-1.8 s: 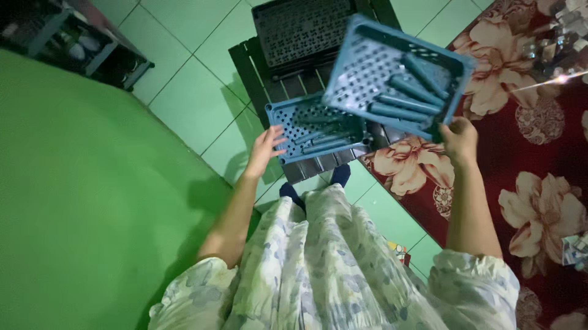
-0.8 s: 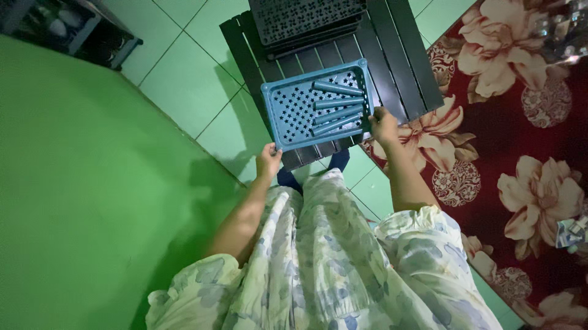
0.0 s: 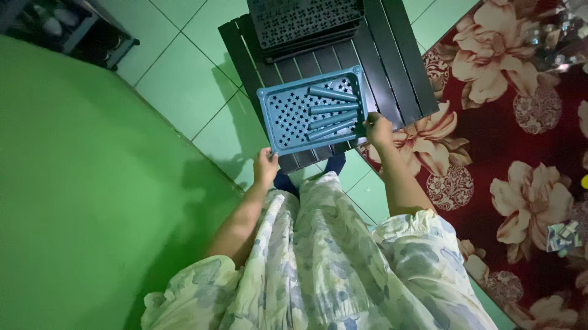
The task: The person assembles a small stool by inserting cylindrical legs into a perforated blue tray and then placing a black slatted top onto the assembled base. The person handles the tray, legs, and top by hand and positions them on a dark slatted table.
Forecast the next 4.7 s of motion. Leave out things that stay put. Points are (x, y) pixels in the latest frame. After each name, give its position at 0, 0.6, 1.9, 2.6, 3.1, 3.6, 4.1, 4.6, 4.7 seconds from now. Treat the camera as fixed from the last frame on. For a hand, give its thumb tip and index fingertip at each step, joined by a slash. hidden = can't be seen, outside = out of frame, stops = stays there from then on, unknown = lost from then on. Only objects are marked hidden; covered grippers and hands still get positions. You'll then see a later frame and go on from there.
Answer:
blue perforated tray with legs: (312, 111) (314, 114) (315, 117) (317, 120) (314, 119) (314, 123) (317, 135) (314, 137) (312, 137)
left hand: (276, 153)/(271, 149) (277, 154)/(272, 151) (276, 155)/(272, 149) (278, 155)/(278, 150) (280, 154)/(280, 155) (275, 147)/(274, 149) (288, 164)/(282, 161) (294, 166)/(292, 161) (297, 166)/(292, 163)
right hand: (364, 123)/(368, 117) (363, 123)/(370, 119) (363, 123)/(369, 122) (359, 129)/(360, 129) (355, 123)/(362, 123) (351, 128)/(362, 135) (373, 53)/(371, 47) (370, 43)/(365, 47) (368, 44)/(364, 48)

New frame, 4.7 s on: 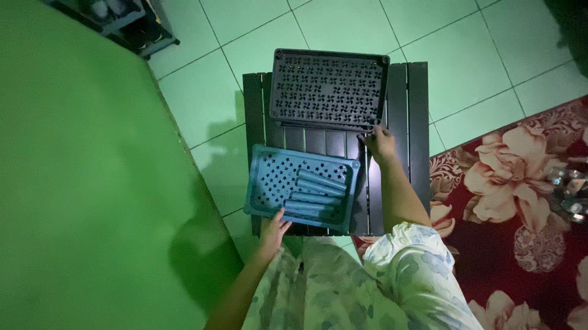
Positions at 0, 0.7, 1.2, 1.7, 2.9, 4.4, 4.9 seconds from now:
blue perforated tray with legs: (302, 188) (295, 172) (283, 137) (283, 131) (280, 121) (280, 115) (281, 114)
black perforated tray: (329, 89) (352, 110) (377, 138) (363, 144) (385, 140) (407, 198) (417, 176)
left hand: (279, 211)/(277, 205) (268, 187)/(263, 181) (257, 142)/(246, 122) (263, 166)/(252, 141) (258, 153)/(240, 134) (263, 166)/(244, 141) (264, 168)/(245, 144)
right hand: (375, 125)/(371, 127) (390, 153)/(387, 151) (381, 198)/(377, 198) (340, 199)/(340, 198) (355, 193)/(355, 186) (402, 246)/(398, 247) (397, 230)/(395, 234)

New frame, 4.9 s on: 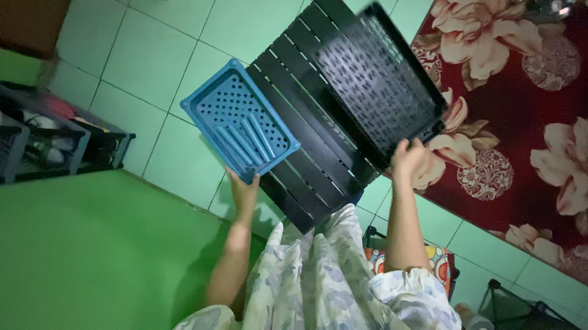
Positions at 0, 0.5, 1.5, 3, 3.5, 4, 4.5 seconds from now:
blue perforated tray with legs: (240, 120) (240, 130) (245, 112) (262, 117) (270, 141) stops
black perforated tray: (381, 81) (261, 53) (319, 200) (309, 197) (309, 197) (309, 197) hidden
black perforated tray with rods: hidden (381, 96) (381, 96) (395, 93) (372, 106) (338, 186) (324, 187)
left hand: (257, 175)/(227, 167) (260, 176)/(227, 167) (296, 212)/(286, 211) (276, 164)/(260, 161) (291, 180)/(283, 174) (324, 218)/(312, 207) (320, 218)/(311, 209)
right hand: (405, 140)/(407, 145) (314, 123)/(311, 130) (386, 174)/(384, 167) (419, 137)/(419, 135) (435, 130)/(439, 121) (410, 152)/(402, 142) (380, 141)/(375, 136)

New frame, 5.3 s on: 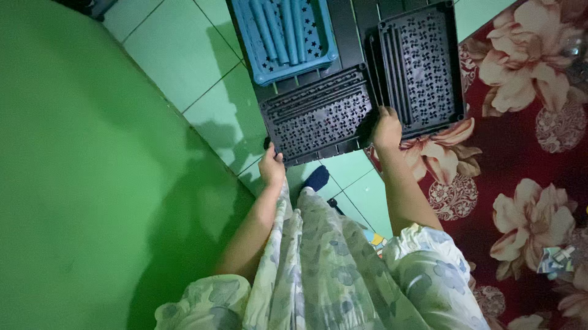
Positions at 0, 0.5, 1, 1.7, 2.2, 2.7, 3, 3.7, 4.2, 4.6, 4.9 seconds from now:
black perforated tray with rods: (422, 71) (422, 71) (422, 71) (431, 71) (425, 70) (415, 80) (355, 125) (326, 107) stops
left hand: (280, 155)/(272, 142) (278, 154)/(272, 142) (278, 153)/(273, 145) (276, 155)/(265, 147) (276, 156)/(264, 145) (276, 147)/(268, 136) (295, 155)/(291, 140) (282, 147)/(273, 135) stops
right hand: (383, 113)/(381, 108) (382, 116)/(381, 108) (384, 117)/(383, 107) (419, 127)/(420, 132) (415, 126)/(417, 129) (451, 136)/(456, 130) (423, 135)/(424, 126) (391, 111)/(389, 103) stops

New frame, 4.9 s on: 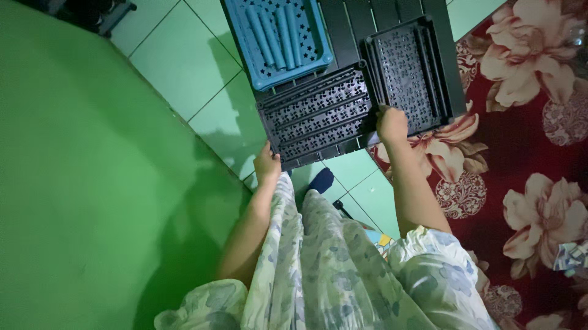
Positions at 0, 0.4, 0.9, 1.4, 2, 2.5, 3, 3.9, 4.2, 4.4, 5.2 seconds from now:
black perforated tray with rods: (317, 111) (318, 114) (318, 114) (325, 140) stops
black perforated tray with rods: (408, 77) (408, 77) (412, 82) (441, 75) (356, 124) (346, 123) (347, 122) (345, 123) stops
left hand: (277, 155)/(267, 141) (276, 157)/(271, 144) (274, 157)/(269, 142) (281, 151)/(266, 141) (309, 167)/(300, 156) (304, 166)/(298, 158) (303, 164)/(295, 159) (298, 162)/(297, 160) (300, 162)/(294, 158) (303, 162)/(295, 156) (298, 166)/(294, 164)
right hand: (380, 113)/(379, 107) (410, 128)/(428, 133) (406, 136)/(406, 137) (464, 137)/(468, 136) (423, 128)/(424, 119) (409, 121)/(408, 113) (409, 120)/(408, 114) (407, 121)/(406, 114) (404, 122)/(406, 112) (399, 118)/(408, 106) (404, 119)/(404, 114)

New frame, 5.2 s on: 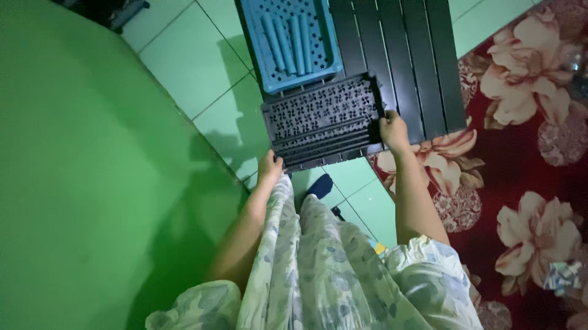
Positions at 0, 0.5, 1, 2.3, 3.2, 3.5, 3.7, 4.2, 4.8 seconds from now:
black perforated tray with rods: (299, 129) (299, 129) (299, 129) (299, 129) (299, 129) (312, 130) (315, 131) (317, 131) (343, 142)
black perforated tray with rods: (324, 120) (315, 128) (280, 53) (261, 43) (276, 38) (279, 33) (279, 35) (276, 34) (267, 16)
left hand: (279, 157)/(277, 155) (252, 141)/(252, 135) (217, 13)/(218, 4) outside (251, 87)/(243, 77) (254, 90)/(250, 82) (254, 90)/(249, 79) (247, 86)/(239, 72) (238, 73)/(229, 57)
right hand: (384, 117)/(385, 112) (369, 161)/(366, 150) (296, 121)/(306, 120) (257, 108)/(263, 110) (295, 126)/(292, 124) (298, 153)/(302, 159) (300, 158)/(303, 165) (305, 168)/(308, 168) (343, 186)/(349, 185)

